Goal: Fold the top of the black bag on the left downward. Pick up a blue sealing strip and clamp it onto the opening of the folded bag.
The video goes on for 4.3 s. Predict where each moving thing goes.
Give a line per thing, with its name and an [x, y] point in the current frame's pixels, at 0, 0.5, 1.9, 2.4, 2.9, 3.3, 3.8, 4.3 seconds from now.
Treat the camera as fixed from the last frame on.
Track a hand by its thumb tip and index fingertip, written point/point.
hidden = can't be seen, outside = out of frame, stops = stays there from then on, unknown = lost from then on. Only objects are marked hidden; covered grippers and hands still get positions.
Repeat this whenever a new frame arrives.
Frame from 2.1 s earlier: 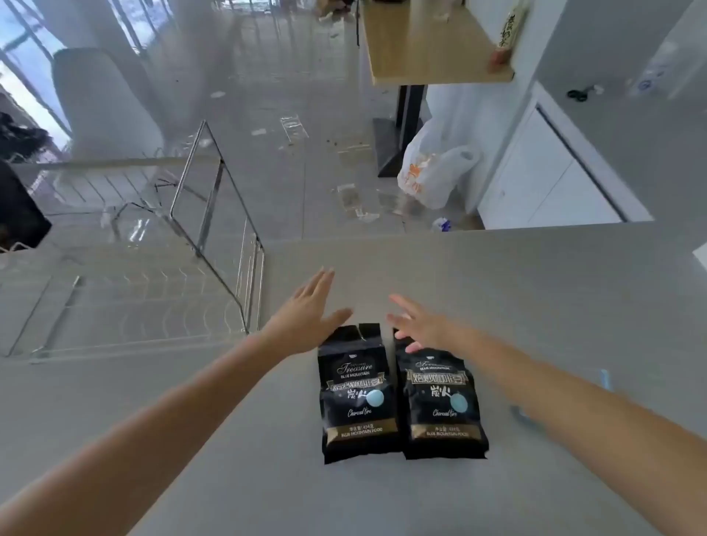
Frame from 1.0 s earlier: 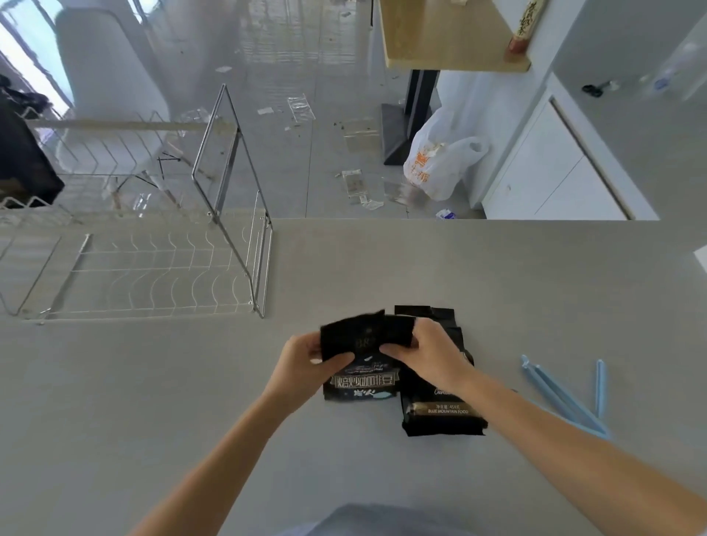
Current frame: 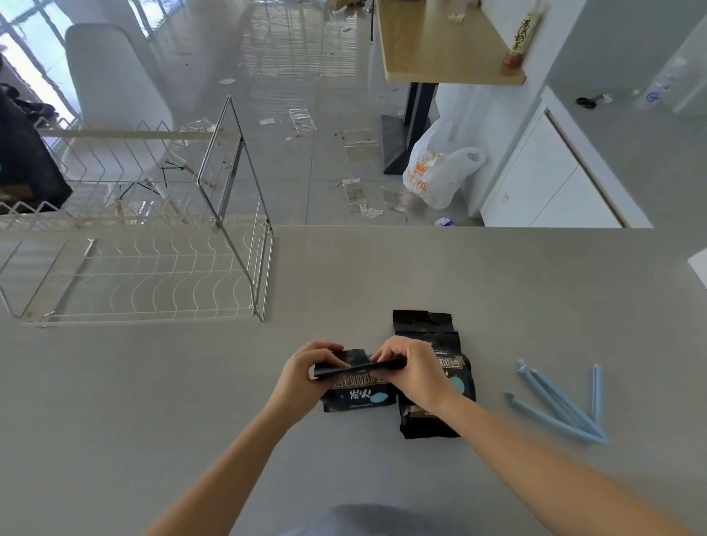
left hand: [341, 375]/[348, 367] [337, 374]/[340, 367] [353, 363]/[359, 356] [332, 365]/[336, 358] [351, 380]/[349, 367] [352, 382]/[347, 363] [355, 387]/[355, 372] [356, 379]/[352, 370]
right hand: [372, 372]/[375, 368] [369, 371]/[373, 365] [366, 373]/[363, 352] [372, 365]/[376, 357] [369, 383]/[363, 365] [373, 387]/[374, 369] [372, 381]/[366, 369] [369, 376]/[367, 367]

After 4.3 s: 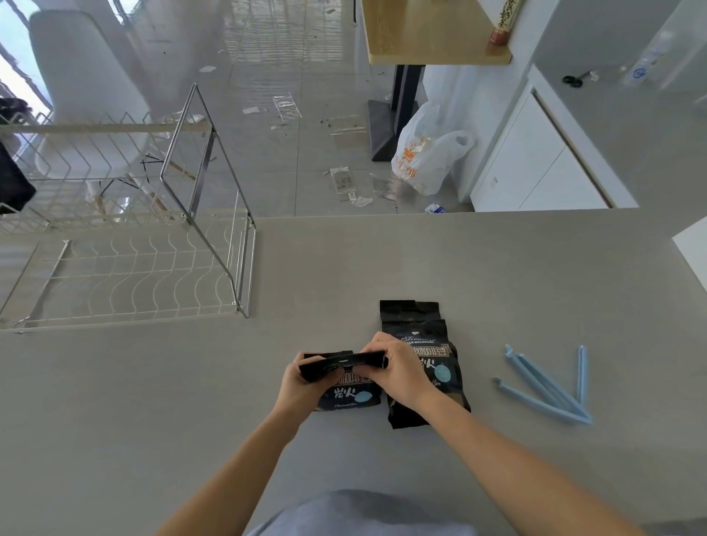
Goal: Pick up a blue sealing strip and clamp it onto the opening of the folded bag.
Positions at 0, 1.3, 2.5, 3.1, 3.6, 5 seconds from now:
black coffee bag: [348, 382] [350, 383] [343, 383] [346, 388] [345, 388] [323, 396]
light blue sealing clip: [546, 397] [547, 377] [355, 369] [348, 375] [336, 373] [310, 371]
left hand: [341, 372]/[337, 363] [340, 374]/[339, 367] [315, 374]/[327, 370] [330, 381]/[330, 361] [333, 376]/[331, 365] [320, 381]/[327, 382]
right hand: [354, 368]/[352, 360] [551, 397]/[554, 386] [372, 368]/[384, 339] [375, 378]/[366, 356] [359, 371]/[342, 345] [286, 376]/[297, 368]

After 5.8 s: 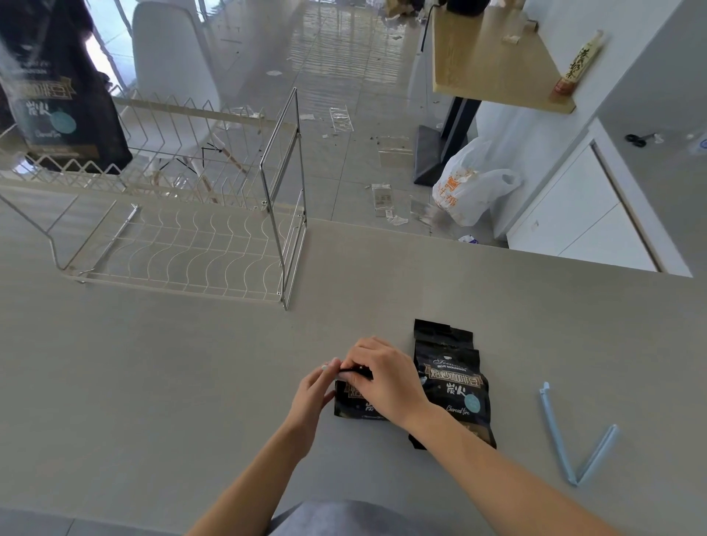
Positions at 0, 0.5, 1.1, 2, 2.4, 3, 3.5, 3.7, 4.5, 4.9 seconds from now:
black coffee bag: [356, 399] [344, 403] [348, 407] [390, 417] [392, 413] [390, 417] [366, 411] [343, 407] [359, 408] [367, 413]
light blue sealing clip: [366, 374] [358, 383] [365, 390] [375, 402] [373, 395] [377, 408] [366, 398] [361, 394] [368, 414] [357, 400]
left hand: [343, 359]/[358, 367] [330, 373]/[340, 364] [335, 376]/[349, 372] [408, 410]/[412, 410] [406, 404]/[411, 400] [397, 416]/[401, 417] [361, 407]/[373, 383] [333, 415]/[342, 386] [355, 413]/[360, 395] [352, 407]/[367, 381]
right hand: [336, 371]/[345, 370] [330, 382]/[336, 384] [330, 390]/[338, 389] [413, 411]/[417, 410] [413, 401]/[417, 399] [404, 412]/[404, 410] [387, 405]/[375, 380] [327, 412]/[328, 387] [341, 388]/[350, 407] [373, 392]/[378, 373]

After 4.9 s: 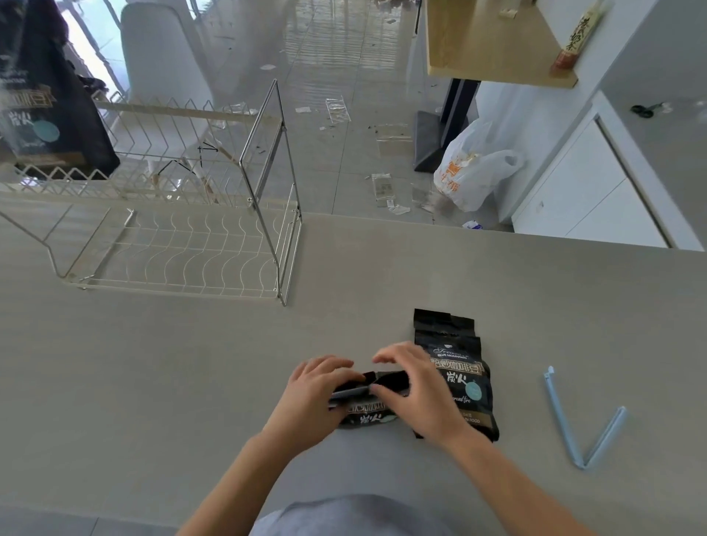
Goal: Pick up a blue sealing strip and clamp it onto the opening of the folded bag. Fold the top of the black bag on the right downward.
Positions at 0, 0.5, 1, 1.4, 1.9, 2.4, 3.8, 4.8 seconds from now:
black coffee bag: [367, 404] [387, 406] [350, 387] [298, 314] [300, 314] [295, 317] stops
black coffee bag: [457, 372] [457, 372] [457, 372] [457, 372] [457, 372] [457, 372] [482, 379] [493, 403]
light blue sealing clip: [356, 392] [373, 401] [348, 365] [294, 302] [296, 299] [290, 305] stops
left hand: [350, 399]/[364, 373] [393, 417]/[403, 414] [322, 370]/[324, 363] [268, 309]/[274, 300] [275, 307]/[279, 283] [372, 374]/[366, 340] [477, 346]/[477, 345] [491, 379]/[497, 381]
right hand: [370, 384]/[374, 364] [405, 401]/[397, 392] [369, 358]/[372, 353] [317, 301]/[316, 295] [322, 302]/[326, 286] [403, 352]/[401, 335] [499, 369]/[500, 355] [504, 383]/[514, 384]

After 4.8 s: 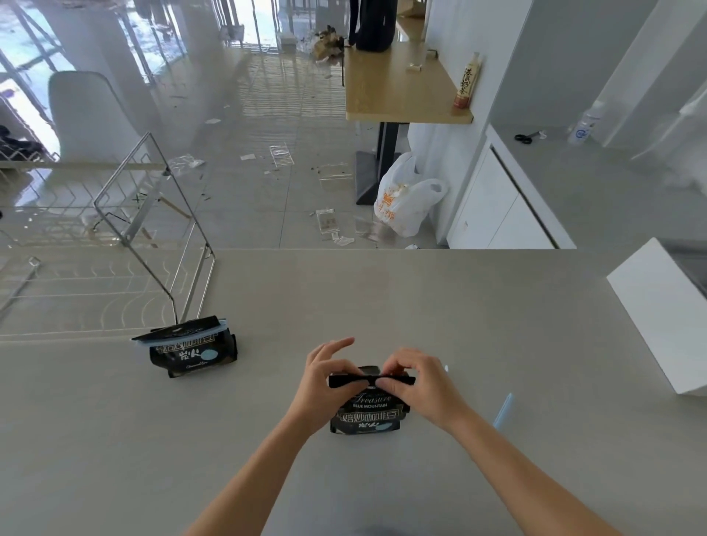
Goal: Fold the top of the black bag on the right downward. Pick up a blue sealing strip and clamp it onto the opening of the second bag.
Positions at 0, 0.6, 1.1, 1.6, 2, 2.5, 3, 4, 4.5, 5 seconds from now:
black coffee bag: [369, 403] [377, 400] [379, 410] [381, 409] [389, 415] [391, 408] [390, 405] [387, 405] [386, 407] [380, 414]
light blue sealing clip: [502, 412] [502, 412] [502, 412] [502, 412] [502, 412] [502, 412] [468, 414] [391, 375] [379, 382] [374, 375]
left hand: [365, 380]/[365, 380] [368, 380]/[373, 374] [367, 376]/[368, 373] [377, 382]/[372, 378] [384, 399]/[388, 391] [378, 389]/[381, 385] [371, 388]/[378, 378] [375, 379]/[378, 372] [380, 385]/[383, 372] [363, 393]/[378, 385]
right hand: [377, 382]/[383, 381] [382, 373]/[388, 371] [385, 366]/[394, 366] [387, 379]/[398, 376] [399, 401]/[405, 398] [462, 402]/[465, 410] [479, 450]/[479, 436] [428, 383]/[440, 363] [383, 388]/[382, 360] [340, 373]/[361, 370]

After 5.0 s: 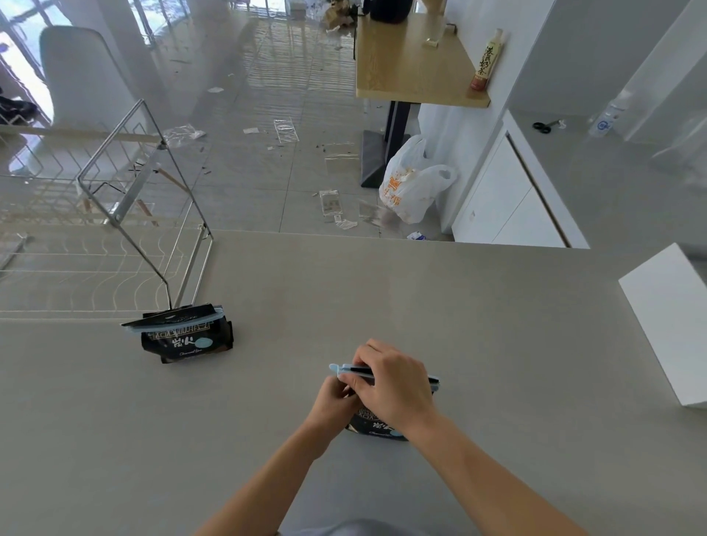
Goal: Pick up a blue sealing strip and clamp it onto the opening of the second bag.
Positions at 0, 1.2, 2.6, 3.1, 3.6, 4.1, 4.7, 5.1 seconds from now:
black coffee bag: [379, 414] [385, 412] [388, 412] [410, 416] [412, 418] [415, 423] [375, 420] [372, 421]
light blue sealing clip: [376, 376] [384, 380] [395, 387] [404, 390] [405, 409] [397, 417] [386, 396] [386, 399]
left hand: [362, 393]/[379, 386] [356, 361]/[364, 380] [358, 357]/[369, 360] [425, 390]/[427, 385] [433, 410]/[425, 394] [434, 415]/[434, 415] [358, 406]/[380, 401] [377, 404]/[385, 399]
right hand: [340, 373]/[361, 370] [367, 364]/[368, 366] [406, 398]/[403, 371] [431, 397]/[428, 384] [425, 411]/[428, 399] [427, 416]/[427, 410] [349, 388]/[369, 390] [361, 380]/[372, 391]

